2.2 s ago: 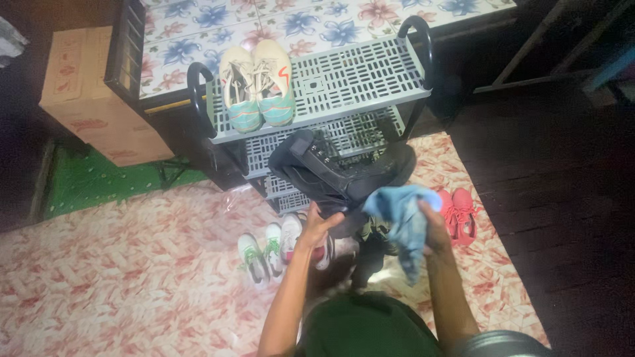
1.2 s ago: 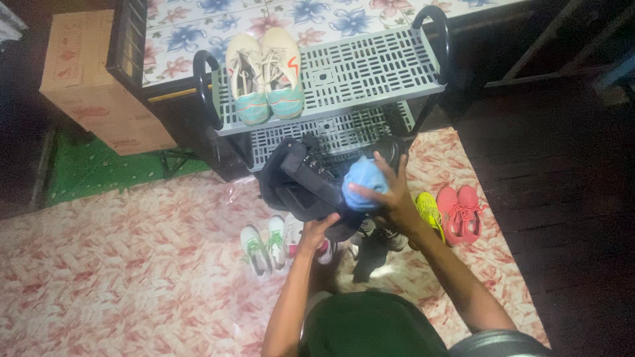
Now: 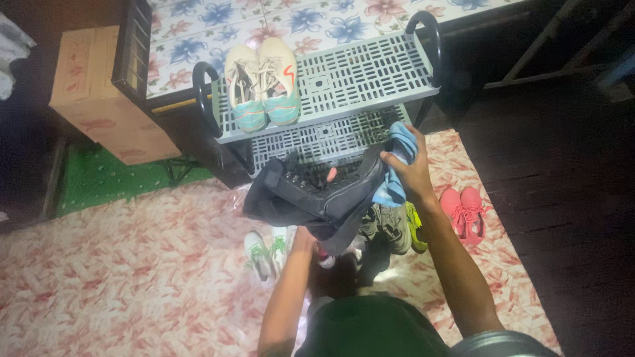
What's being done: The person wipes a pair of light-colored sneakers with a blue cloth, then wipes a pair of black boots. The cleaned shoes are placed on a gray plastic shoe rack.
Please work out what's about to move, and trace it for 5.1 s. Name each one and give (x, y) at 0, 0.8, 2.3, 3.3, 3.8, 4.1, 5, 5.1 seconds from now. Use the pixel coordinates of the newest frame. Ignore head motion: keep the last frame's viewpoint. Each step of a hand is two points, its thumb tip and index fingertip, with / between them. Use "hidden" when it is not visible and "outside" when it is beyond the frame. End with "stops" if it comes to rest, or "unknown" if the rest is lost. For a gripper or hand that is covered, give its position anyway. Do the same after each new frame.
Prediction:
black boot: (317, 196) (324, 176) (328, 165) (321, 168) stops
blue cloth: (397, 164) (406, 175) (371, 171) (389, 163) (335, 191) (386, 167) (337, 196) (355, 189)
left hand: (328, 186)/(338, 165) (346, 210)/(275, 179) (343, 197)/(287, 169) (339, 196)/(320, 179) (322, 196)/(308, 173) (336, 198)/(309, 179) (324, 193)/(305, 174) (331, 198)/(307, 175)
right hand: (383, 156)/(402, 127) (397, 165)/(428, 146) (368, 194)/(359, 161) (383, 184)/(378, 153) (325, 217)/(321, 187) (382, 186)/(377, 155) (338, 212)/(330, 183) (359, 197)/(350, 170)

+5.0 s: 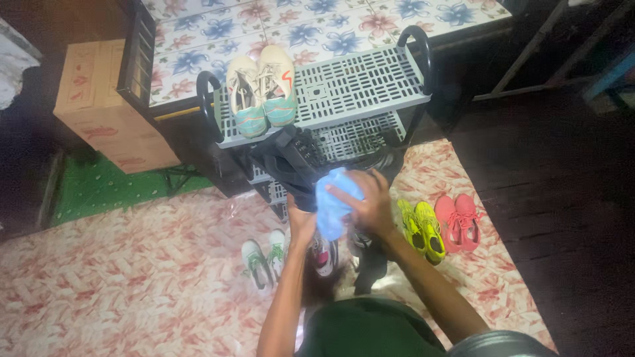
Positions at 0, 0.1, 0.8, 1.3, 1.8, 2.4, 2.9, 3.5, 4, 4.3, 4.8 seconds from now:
black boot: (316, 173) (317, 175) (321, 174) (328, 170) (326, 170) (317, 172) (318, 170) (322, 174) (322, 172) (319, 172) (324, 168)
blue cloth: (336, 200) (353, 193) (352, 184) (324, 168) (323, 166) (342, 170) (342, 192) (342, 184) (343, 180) (336, 178) (360, 218)
left hand: (323, 199)/(305, 180) (330, 203)/(307, 182) (330, 203)/(309, 183) (344, 206)/(314, 180) (344, 207)/(311, 183) (341, 205)/(309, 187) (345, 208)/(312, 183) (345, 211)/(316, 188) (345, 204)/(309, 189) (343, 204)/(307, 188) (332, 205)/(304, 184)
right hand: (337, 217)/(330, 187) (358, 201)/(349, 175) (331, 201)/(339, 181) (326, 187)/(324, 149) (311, 194)/(304, 158) (328, 177)/(324, 146) (313, 193)/(305, 133) (325, 169)/(329, 139) (335, 151)/(336, 140) (314, 159)/(318, 132) (332, 205)/(347, 198)

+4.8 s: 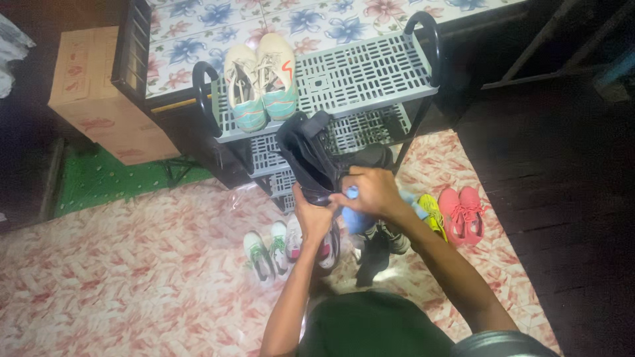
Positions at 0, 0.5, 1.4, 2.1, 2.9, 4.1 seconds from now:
black boot: (325, 162) (325, 163) (336, 179) (330, 166) (334, 168) (327, 159)
blue cloth: (362, 213) (380, 209) (372, 172) (354, 175) (351, 174) (348, 194)
left hand: (334, 199)/(306, 179) (336, 196)/(305, 180) (358, 217)/(322, 193) (344, 204)/(315, 176) (355, 206)/(321, 177) (337, 203)/(306, 179)
right hand: (334, 200)/(349, 193) (338, 205)/(342, 191) (342, 158)/(340, 147) (356, 167)/(380, 140) (344, 164)/(356, 152) (353, 162)/(348, 166)

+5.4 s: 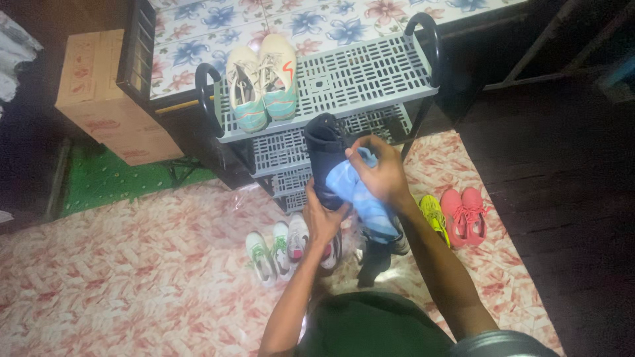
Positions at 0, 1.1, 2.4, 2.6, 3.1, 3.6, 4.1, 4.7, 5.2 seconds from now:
black boot: (332, 162) (329, 160) (330, 165) (329, 159) (330, 166) (331, 164) (324, 169) (314, 167) (321, 163)
blue cloth: (359, 196) (343, 201) (356, 173) (343, 169) (368, 146) (345, 160) (398, 126) (349, 168) (369, 156)
left hand: (350, 203)/(314, 177) (338, 195)/(310, 175) (351, 203)/(315, 180) (350, 204)/(316, 180) (346, 197)/(306, 177) (348, 200)/(315, 176) (336, 191)/(304, 174) (331, 189)/(308, 174) (338, 189)/(314, 168)
right hand: (349, 154)/(353, 152) (342, 169)/(341, 143) (373, 125)/(389, 116) (353, 148)/(373, 139) (370, 157)/(389, 130) (334, 182)/(342, 147) (394, 156)/(412, 121) (355, 190)/(357, 169) (367, 173)/(378, 151)

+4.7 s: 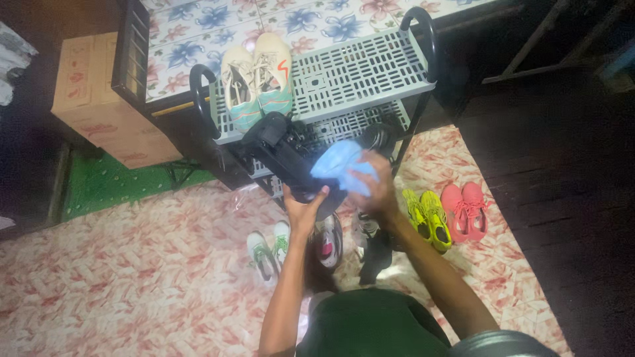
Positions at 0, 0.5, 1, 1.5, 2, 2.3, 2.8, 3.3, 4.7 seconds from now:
black boot: (310, 167) (317, 163) (326, 151) (311, 146) (320, 151) (319, 146) (317, 151) (321, 146) (314, 155)
blue cloth: (344, 167) (363, 154) (317, 159) (304, 172) (323, 147) (325, 164) (331, 134) (331, 176) (390, 139)
left hand: (327, 188)/(304, 174) (334, 188)/(310, 168) (333, 188)/(312, 172) (324, 187)/(313, 171) (329, 184)/(300, 172) (326, 186)/(297, 170) (336, 182)/(301, 166) (321, 186)/(294, 164) (327, 179)/(301, 160)
right hand: (351, 188)/(352, 167) (363, 171)/(373, 149) (309, 188)/(304, 178) (310, 204)/(303, 189) (319, 173)/(303, 154) (317, 195)/(305, 176) (333, 163)/(310, 139) (330, 203)/(313, 185) (387, 153)/(384, 127)

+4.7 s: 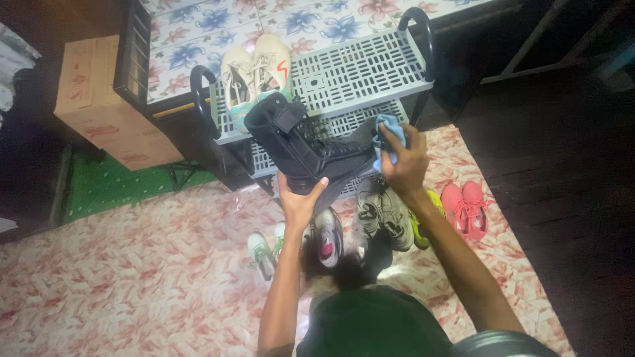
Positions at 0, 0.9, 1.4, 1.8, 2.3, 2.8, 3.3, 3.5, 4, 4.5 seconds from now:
black boot: (313, 155) (300, 154) (310, 147) (311, 148) (310, 153) (310, 145) (297, 150) (307, 153) (318, 150) (325, 151)
blue cloth: (389, 139) (391, 150) (343, 188) (354, 188) (418, 172) (387, 220) (383, 233) (415, 166) (347, 189) (353, 193)
left hand: (326, 179)/(300, 161) (316, 180)/(290, 159) (323, 175)/(299, 155) (315, 176)/(293, 156) (306, 183)/(293, 156) (295, 163)/(262, 129) (289, 185)/(315, 169) (287, 181)/(319, 168) (296, 176)/(328, 165) (297, 175)/(329, 168)
right hand: (386, 153)/(383, 126) (388, 162)/(382, 135) (341, 208)/(334, 179) (356, 201)/(343, 185) (426, 157)/(423, 119) (390, 206)/(383, 178) (386, 209)/(377, 193) (434, 169)/(437, 156) (345, 192)/(347, 175) (357, 208)/(339, 188)

